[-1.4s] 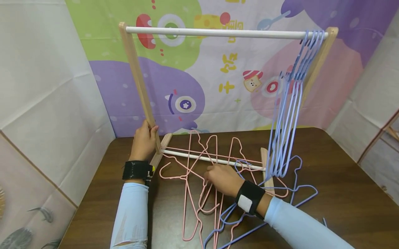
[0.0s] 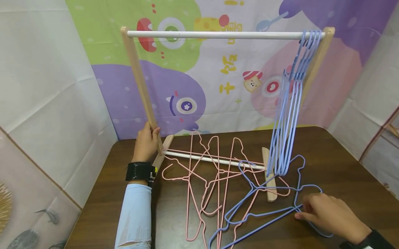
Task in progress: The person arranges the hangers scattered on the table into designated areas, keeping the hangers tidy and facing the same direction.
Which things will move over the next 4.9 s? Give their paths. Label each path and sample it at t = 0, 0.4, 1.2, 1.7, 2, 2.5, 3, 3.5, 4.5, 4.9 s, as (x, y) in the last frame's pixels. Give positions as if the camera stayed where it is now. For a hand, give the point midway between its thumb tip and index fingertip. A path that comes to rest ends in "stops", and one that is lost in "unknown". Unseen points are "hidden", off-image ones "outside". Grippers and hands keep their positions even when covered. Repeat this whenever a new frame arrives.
blue wire hanger: (265, 207) (265, 207) (265, 207) (265, 208) (265, 206) (258, 204) (248, 205) (232, 204) (224, 189) (238, 172)
right hand: (294, 210) (299, 216) (262, 191) (248, 184) (246, 181) (244, 175) (236, 175) (224, 169) (217, 142) (233, 122)

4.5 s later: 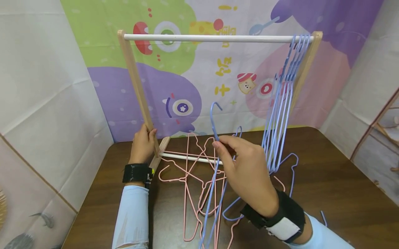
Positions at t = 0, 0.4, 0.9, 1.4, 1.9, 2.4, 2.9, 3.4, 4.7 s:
blue wire hanger: (219, 187) (232, 169) (266, 121) (275, 107) (275, 110) (274, 116) (259, 111) stops
right hand: (212, 142) (227, 122) (258, 71) (272, 63) (274, 70) (271, 77) (265, 93) (258, 129) (264, 180)

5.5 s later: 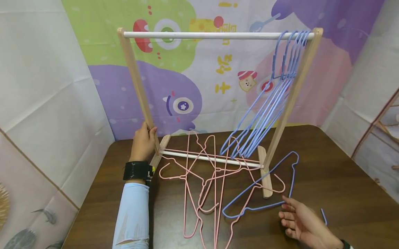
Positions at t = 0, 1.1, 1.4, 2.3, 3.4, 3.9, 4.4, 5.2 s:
blue wire hanger: (272, 190) (274, 185) (272, 182) (264, 183) (227, 196) (202, 192) (190, 173) (203, 133)
right hand: (274, 197) (276, 186) (274, 181) (262, 183) (220, 181) (198, 175) (183, 162) (193, 122)

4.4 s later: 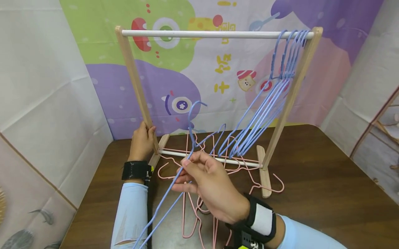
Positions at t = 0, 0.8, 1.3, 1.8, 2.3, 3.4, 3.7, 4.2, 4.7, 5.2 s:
blue wire hanger: (189, 173) (201, 133) (225, 103) (239, 100) (246, 103) (260, 112) stops
right hand: (182, 162) (191, 122) (221, 90) (236, 82) (243, 85) (238, 109) (200, 170) (187, 188) (208, 178) (213, 176)

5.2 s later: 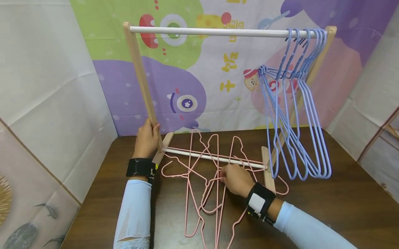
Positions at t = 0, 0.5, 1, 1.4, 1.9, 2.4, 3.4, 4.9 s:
pink wire hanger: (212, 164) (212, 164) (214, 162) (218, 166) (220, 169) (221, 170) (223, 170) (220, 181)
right hand: (217, 176) (219, 170) (228, 159) (231, 157) (231, 154) (236, 162) (226, 175) (215, 165)

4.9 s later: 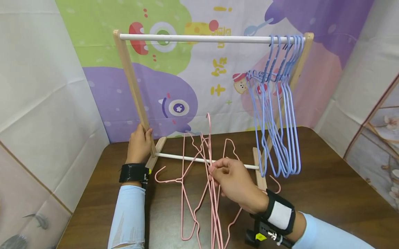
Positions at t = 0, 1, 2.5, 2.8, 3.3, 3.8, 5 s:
pink wire hanger: (212, 181) (245, 120) (255, 117) (254, 118) (249, 112) stops
right hand: (207, 167) (239, 102) (251, 101) (251, 103) (242, 115) (228, 135) (208, 190)

